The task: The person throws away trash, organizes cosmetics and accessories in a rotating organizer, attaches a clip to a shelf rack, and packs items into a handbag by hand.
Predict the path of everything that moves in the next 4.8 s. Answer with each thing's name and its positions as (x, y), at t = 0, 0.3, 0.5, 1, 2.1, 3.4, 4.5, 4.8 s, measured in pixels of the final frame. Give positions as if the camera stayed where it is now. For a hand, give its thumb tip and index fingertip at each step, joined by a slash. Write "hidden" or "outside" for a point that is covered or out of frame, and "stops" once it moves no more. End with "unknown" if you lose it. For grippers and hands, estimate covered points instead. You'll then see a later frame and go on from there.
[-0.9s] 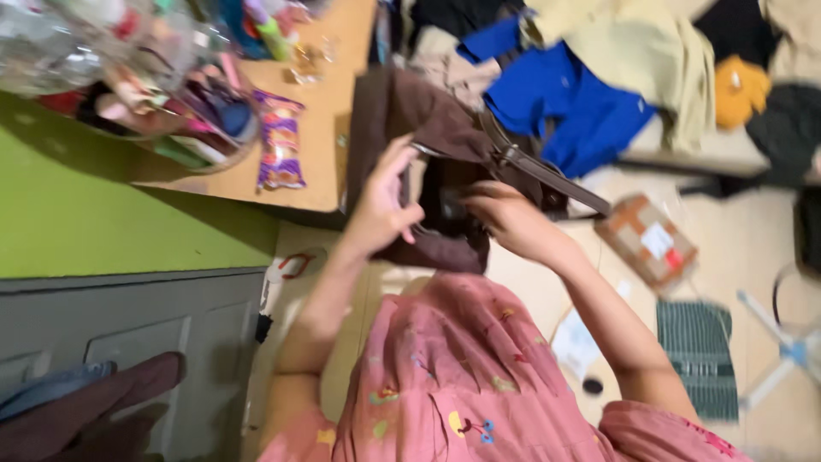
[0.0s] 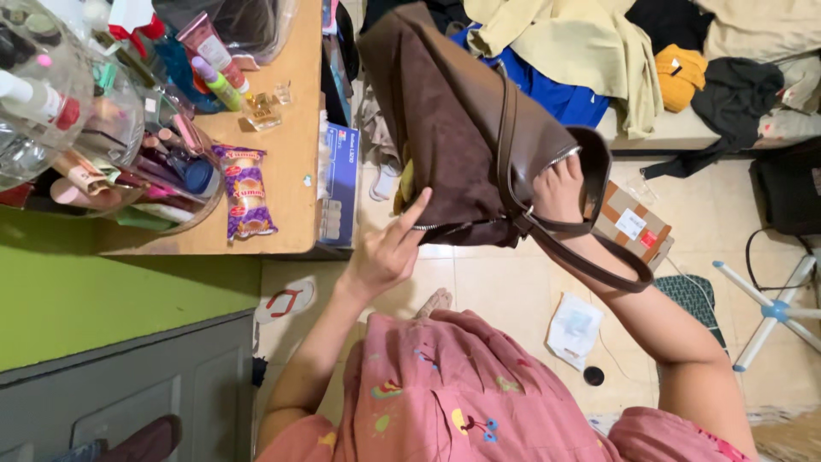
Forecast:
brown handbag: (472, 135) (483, 105) (478, 104) (443, 145) (483, 186) (522, 206) (592, 256) (549, 216)
left hand: (413, 235)/(414, 231) (421, 213)/(430, 196) (451, 163)/(452, 114) (452, 135)/(461, 75) (507, 135)/(493, 159) (498, 117)/(499, 111) (573, 102)/(580, 103) (703, 168)/(726, 173)
right hand: (536, 182)/(535, 155) (541, 158)/(546, 126) (530, 134)/(521, 95) (549, 79)/(544, 53) (587, 203)/(605, 184) (641, 200)/(661, 181) outside (668, 274)/(666, 245)

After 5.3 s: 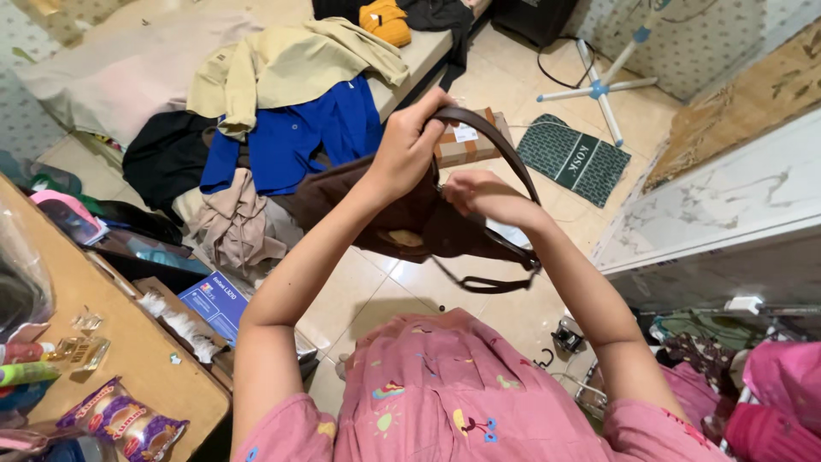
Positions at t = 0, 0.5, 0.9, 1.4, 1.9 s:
brown handbag: (410, 216) (427, 194) (398, 182) (466, 173) (503, 101)
left hand: (440, 118)/(452, 109) (444, 84)/(462, 76) (495, 76)/(508, 68) (445, 23)/outside (537, 42)/(542, 13)
right hand: (456, 200)/(449, 200) (462, 208)/(468, 168) (454, 198)/(469, 161) (488, 162)/(480, 145) (535, 129)/(546, 104)

